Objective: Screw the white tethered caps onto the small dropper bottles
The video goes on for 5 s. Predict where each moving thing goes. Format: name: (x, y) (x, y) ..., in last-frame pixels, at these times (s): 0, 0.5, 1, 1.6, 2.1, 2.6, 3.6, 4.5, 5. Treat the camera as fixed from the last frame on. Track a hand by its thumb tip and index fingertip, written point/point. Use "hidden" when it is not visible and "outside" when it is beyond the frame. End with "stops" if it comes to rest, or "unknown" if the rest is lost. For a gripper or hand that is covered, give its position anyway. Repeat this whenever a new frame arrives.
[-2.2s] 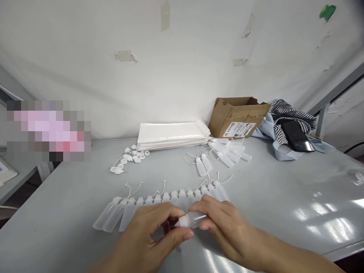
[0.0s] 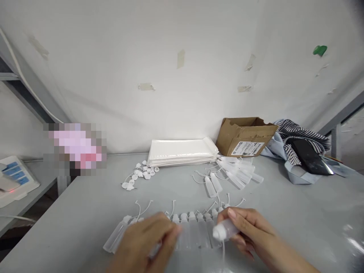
translucent dropper bottle: (229, 228) (236, 194) (238, 194) (239, 179) (230, 180) (231, 175) (224, 192) stops
white needle-tip cap: (218, 233) (228, 182) (230, 181) (233, 168) (221, 173) (223, 167) (219, 183) stops
translucent dropper bottle: (234, 220) (234, 220) (234, 220) (234, 220) (234, 220) (234, 220) (234, 223) (197, 233) (196, 252)
white needle-tip cap: (125, 186) (129, 190) (127, 195) (126, 193) (129, 191) (136, 178) (148, 181) (172, 209) (181, 215)
left hand: (174, 231)/(171, 252) (128, 189)/(131, 189) (127, 194)/(128, 196) (127, 191)/(125, 197) (132, 191)/(128, 190) (140, 178)/(134, 177) (152, 181)/(145, 180) (176, 207)/(176, 211) (187, 214)/(187, 220)
right hand: (224, 209)/(219, 236) (238, 188)/(228, 201) (242, 185)/(231, 203) (242, 181)/(237, 180) (235, 182)/(240, 186) (230, 180)/(241, 189) (242, 242)/(225, 211) (200, 243)/(189, 206) outside/(188, 214)

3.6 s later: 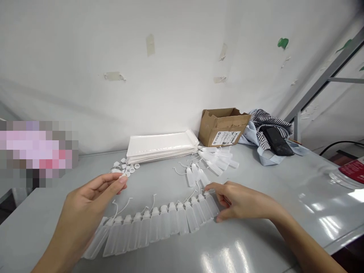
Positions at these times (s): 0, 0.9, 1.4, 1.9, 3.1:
translucent dropper bottle: (212, 206) (169, 220) (168, 238) (166, 235) (176, 211)
white needle-tip cap: (123, 177) (134, 203) (142, 209) (141, 216) (142, 220)
left hand: (126, 177)/(121, 177) (148, 199)/(151, 203) (158, 204)/(162, 210) (159, 206)/(160, 212) (160, 219)/(159, 217)
right hand: (219, 221)/(205, 197) (175, 229)/(158, 196) (173, 263)/(160, 204) (169, 255)/(152, 209) (188, 209)/(180, 209)

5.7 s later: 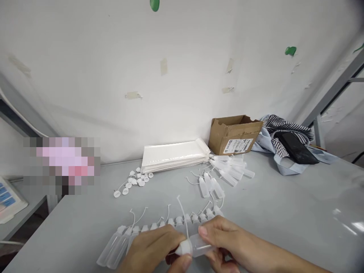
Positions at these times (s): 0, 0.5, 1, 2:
right hand: (198, 223)/(222, 265) (198, 245)/(206, 256) (196, 235)/(219, 267) (195, 237)/(212, 271)

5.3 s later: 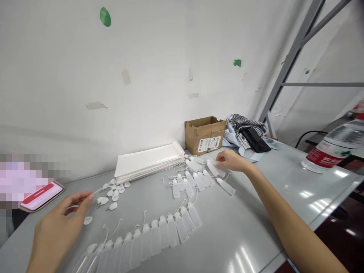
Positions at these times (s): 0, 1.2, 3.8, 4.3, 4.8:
thin white plastic tether: (100, 190) (99, 191) (97, 187) (94, 197) (91, 207)
left hand: (90, 196)/(89, 198) (91, 197)/(91, 193) (84, 196)/(81, 189) unknown
right hand: (214, 163)/(215, 162) (215, 159)/(214, 159) (200, 173)/(198, 174) (203, 174)/(198, 176) (203, 174)/(198, 177)

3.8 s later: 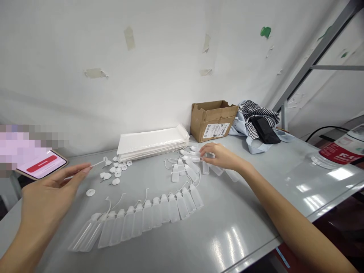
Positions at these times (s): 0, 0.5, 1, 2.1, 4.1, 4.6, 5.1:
thin white plastic tether: (99, 162) (97, 171) (94, 179) stops
right hand: (204, 158)/(201, 159) (207, 160)/(201, 161) (207, 160)/(201, 162) (200, 151)/(200, 145) (221, 150)/(220, 147) (219, 138)/(220, 144) (217, 142)/(218, 142)

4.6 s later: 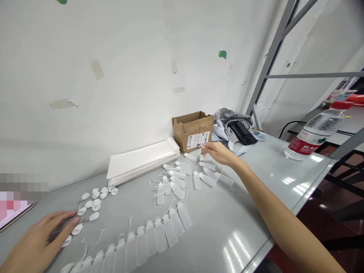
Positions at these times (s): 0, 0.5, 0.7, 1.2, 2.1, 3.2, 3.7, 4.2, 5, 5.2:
translucent dropper bottle: (184, 216) (184, 216) (184, 216) (184, 216) (184, 216) (184, 216) (184, 216) (183, 214) (161, 215) (147, 256)
white needle-tip cap: (67, 241) (67, 241) (67, 241) (67, 241) (67, 241) (69, 228) (86, 219) (90, 217) (81, 213) (122, 238)
right hand: (200, 148)/(202, 154) (200, 151)/(201, 151) (200, 153)/(201, 151) (201, 152)/(201, 155) (176, 212)/(185, 211) (182, 209)/(191, 211) (195, 230)/(180, 205) (192, 226)/(179, 208) (166, 232)/(156, 194) outside/(140, 226)

